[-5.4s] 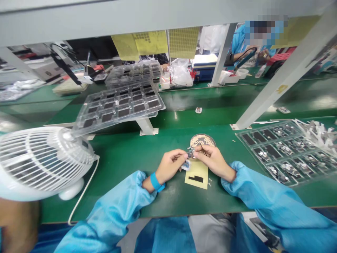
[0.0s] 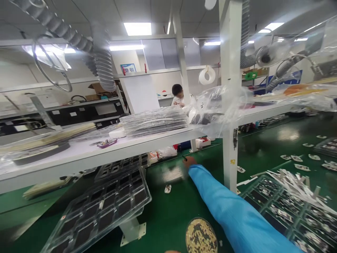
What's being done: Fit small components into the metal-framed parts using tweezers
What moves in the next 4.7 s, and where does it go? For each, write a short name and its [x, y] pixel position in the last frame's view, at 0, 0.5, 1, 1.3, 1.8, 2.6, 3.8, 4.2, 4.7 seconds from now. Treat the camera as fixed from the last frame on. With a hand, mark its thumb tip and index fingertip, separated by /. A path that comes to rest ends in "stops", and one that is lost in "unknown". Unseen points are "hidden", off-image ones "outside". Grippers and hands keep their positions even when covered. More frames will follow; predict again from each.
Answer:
black tweezers: [185, 159] [195, 199] [190, 233] [193, 226] [190, 231] [190, 231] [190, 233] [190, 234] [190, 245]
small white framed housing: hidden outside outside [174, 249] outside [161, 252] outside outside outside
small circuit board with screen: hidden [187, 199] [184, 218] [181, 232] [178, 244] [180, 244] [181, 249] [182, 252] outside
right hand: [182, 159]/[183, 158] [189, 200]/[189, 203] [182, 236]/[180, 237] [183, 228]/[184, 236] [179, 241]/[187, 251] [179, 240]/[190, 252] [178, 247]/[186, 248] [178, 249]/[186, 248] [183, 252]/[183, 249]

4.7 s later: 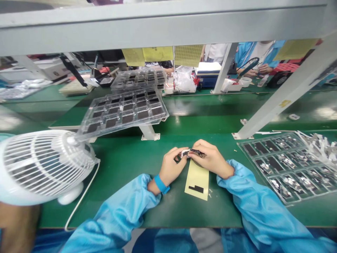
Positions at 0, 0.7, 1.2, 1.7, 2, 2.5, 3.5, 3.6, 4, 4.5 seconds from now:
black tweezers: [197, 153] [206, 147] [206, 142] [212, 142] [216, 155] [207, 171] [217, 163] [218, 162] [216, 165] [216, 166]
small white framed housing: [185, 153] [188, 153] [186, 143] [174, 129] stops
small white framed housing: hidden hidden hidden hidden [184, 143] [194, 170] stops
small circuit board with screen: [185, 154] [186, 153] [183, 142] hidden hidden hidden hidden hidden hidden hidden
left hand: [186, 156]/[189, 149] [186, 155]/[186, 148] [181, 142]/[183, 137] [170, 118]/[166, 117] [189, 147]/[185, 139] [196, 171]/[196, 165] [196, 169]/[195, 165] [195, 168]/[194, 164] [195, 167]/[193, 163] [195, 166]/[194, 162]
right hand: [190, 154]/[190, 153] [202, 147]/[201, 148] [202, 143]/[200, 144] [210, 137]/[207, 144] [207, 162]/[208, 159] [200, 179]/[200, 177] [208, 167]/[209, 165] [207, 167]/[208, 164] [207, 169]/[205, 167] [206, 169]/[204, 167]

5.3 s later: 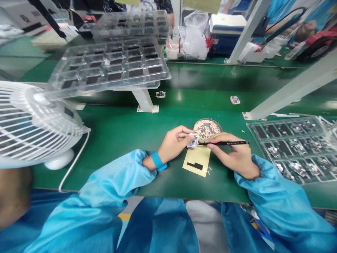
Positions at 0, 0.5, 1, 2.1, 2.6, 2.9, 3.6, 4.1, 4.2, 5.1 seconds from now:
black tweezers: [224, 143] [224, 141] [224, 139] [291, 146] [287, 147] [259, 127] [209, 129] [209, 128] [209, 129] [205, 133]
small white framed housing: [193, 141] [192, 140] [193, 140] [202, 141] [201, 143] [191, 140] [191, 131] [193, 131] [194, 131] [198, 137]
small circuit board with screen: hidden hidden hidden hidden [275, 151] [236, 129] [193, 133] [194, 133] [194, 133] [196, 138]
left hand: [197, 137]/[194, 134] [196, 135]/[194, 133] [194, 132]/[195, 131] [200, 141]/[196, 133] [198, 137]/[194, 134] [194, 130]/[192, 133] [193, 141]/[193, 123] [194, 139]/[195, 124] [193, 139]/[195, 125] [197, 142]/[201, 131]
right hand: [210, 147]/[211, 142] [210, 145]/[212, 141] [216, 145]/[218, 142] [274, 144]/[271, 142] [278, 151]/[278, 147] [241, 128]/[240, 127] [197, 134]/[200, 141] [197, 132]/[200, 141] [198, 132]/[200, 141] [194, 139]/[196, 138]

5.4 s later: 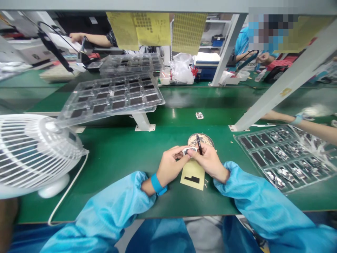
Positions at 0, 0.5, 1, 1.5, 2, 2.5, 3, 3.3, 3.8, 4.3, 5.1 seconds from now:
black tweezers: [199, 145] [202, 145] [199, 152] [208, 139] [218, 135] [202, 160] [203, 161] [212, 156] [211, 157] [213, 154] [237, 157]
small white framed housing: [190, 150] [188, 152] [187, 152] [184, 130] [167, 118] stops
small white framed housing: [200, 115] [200, 115] [200, 115] [200, 115] [195, 115] [189, 156] [190, 165] [190, 164] [190, 165] [190, 162] [196, 155]
small circuit board with screen: [190, 152] [188, 152] [187, 152] [180, 130] hidden hidden hidden hidden hidden hidden hidden
left hand: [191, 155]/[193, 148] [188, 154]/[191, 147] [186, 154]/[191, 146] [178, 132]/[178, 125] [197, 119]/[193, 113] [193, 164]/[190, 153] [189, 166]/[193, 163] [191, 165]/[194, 163] [190, 165]/[193, 162] [193, 160]/[195, 157] [186, 149]/[188, 146]
right hand: [187, 152]/[195, 154] [193, 148]/[192, 142] [192, 154]/[188, 151] [203, 141]/[200, 140] [214, 130]/[210, 139] [196, 166]/[197, 164] [196, 168]/[196, 166] [202, 162]/[203, 161] [202, 163]/[199, 160] [203, 160]/[202, 158] [238, 147]/[232, 154]

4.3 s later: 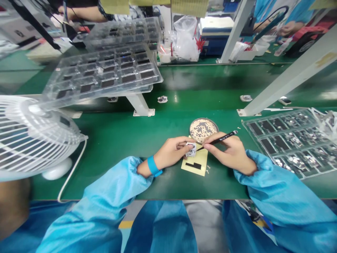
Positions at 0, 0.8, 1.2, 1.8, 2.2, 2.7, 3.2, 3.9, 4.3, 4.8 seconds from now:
black tweezers: [218, 140] [246, 144] [306, 139] [316, 131] [215, 117] [203, 137] [203, 131] [206, 136] [203, 134] [201, 134]
small white framed housing: [191, 149] [192, 141] [199, 148] [199, 154] [188, 144] [187, 137] [188, 138] [189, 138] [191, 139] [192, 142]
small circuit board with screen: hidden hidden [295, 138] [301, 134] [202, 126] [186, 141] [189, 140] [187, 140] [188, 141] [189, 144]
left hand: [194, 146]/[197, 143] [187, 134]/[190, 132] [190, 139]/[189, 130] [196, 148]/[192, 143] [187, 135]/[184, 138] [180, 136]/[187, 130] [188, 146]/[190, 130] [188, 144]/[188, 130] [191, 146]/[191, 133] [191, 147]/[194, 140]
right hand: [206, 146]/[205, 144] [250, 132]/[240, 140] [300, 138]/[304, 137] [300, 130]/[300, 127] [208, 128]/[208, 125] [190, 143]/[191, 145] [192, 140]/[194, 143] [191, 141]/[195, 138] [189, 143]/[192, 136] [186, 144]/[197, 145]

